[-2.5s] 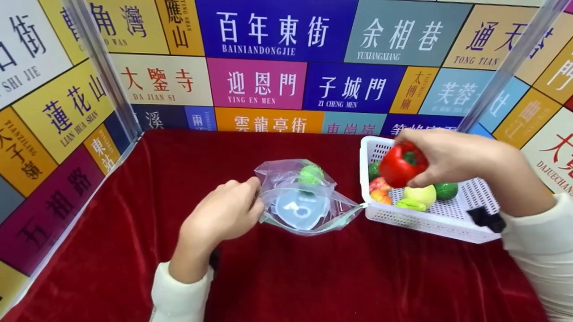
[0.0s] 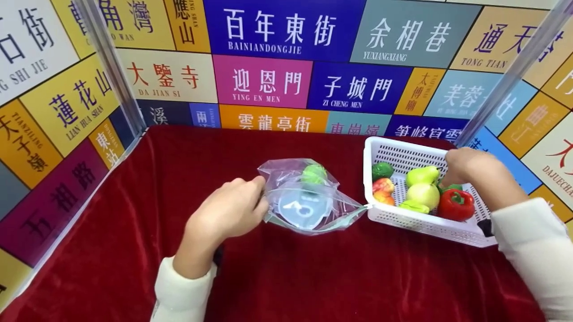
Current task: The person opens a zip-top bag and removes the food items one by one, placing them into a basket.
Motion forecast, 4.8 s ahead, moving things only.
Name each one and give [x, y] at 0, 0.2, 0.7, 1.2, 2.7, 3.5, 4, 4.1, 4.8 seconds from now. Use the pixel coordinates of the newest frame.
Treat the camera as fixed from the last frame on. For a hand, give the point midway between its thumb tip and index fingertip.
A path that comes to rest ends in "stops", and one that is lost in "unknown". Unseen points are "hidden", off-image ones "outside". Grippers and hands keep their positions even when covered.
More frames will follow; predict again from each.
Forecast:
bumpy bright green fruit: [313, 176] [313, 176] [313, 176] [313, 176] hidden hidden [292, 208] [293, 206] [320, 198]
clear zip-top bag: [306, 197] [306, 197] [308, 198] [301, 187] [311, 191] [312, 191] [312, 187] [311, 187] [297, 184]
left hand: [269, 197] [269, 196] [271, 195] [271, 194] [290, 206] [288, 206] [281, 202] [279, 200] [274, 198]
right hand: [451, 177] [432, 155] [422, 179] [294, 207] [312, 173] [311, 179] [302, 205] [301, 206] [321, 194]

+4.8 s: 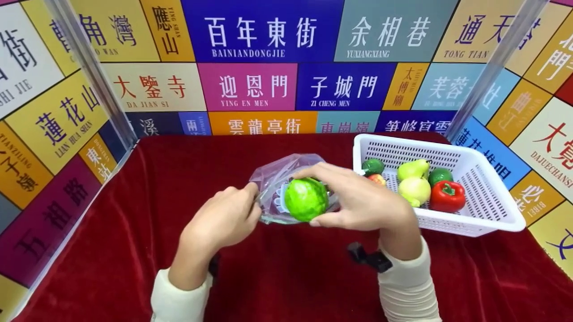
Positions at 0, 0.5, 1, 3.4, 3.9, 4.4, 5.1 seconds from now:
bumpy bright green fruit: [306, 199] [342, 176] [416, 151] [441, 207] stops
clear zip-top bag: [285, 186] [299, 197] [298, 198] [297, 197] [296, 194] [293, 192] [265, 191]
left hand: [263, 202] [261, 203] [261, 204] [256, 203] [255, 196] [251, 190] [323, 194]
right hand: [307, 195] [349, 173] [416, 154] [422, 172] [376, 190] [355, 193] [324, 205]

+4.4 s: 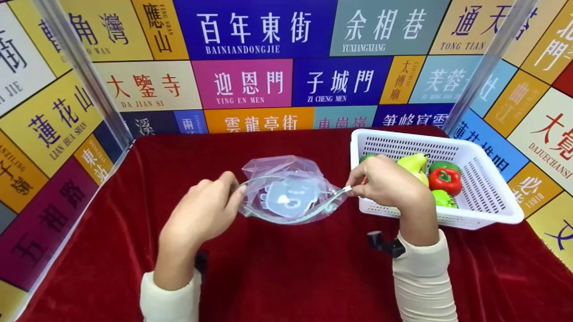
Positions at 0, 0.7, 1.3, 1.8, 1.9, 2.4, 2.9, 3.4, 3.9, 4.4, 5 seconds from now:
clear zip-top bag: [290, 190] [261, 189] [263, 189] [265, 188] [266, 188] [276, 185] [289, 185] [297, 181] [298, 181] [298, 181] [289, 183]
left hand: [247, 188] [320, 190] [315, 200] [305, 200] [303, 200] [292, 197] [277, 190] [261, 185] [252, 188] [252, 188] [240, 189]
right hand: [352, 189] [321, 201] [319, 202] [323, 200] [326, 198] [336, 189] [350, 178] [364, 172] [369, 171] [370, 172] [354, 185]

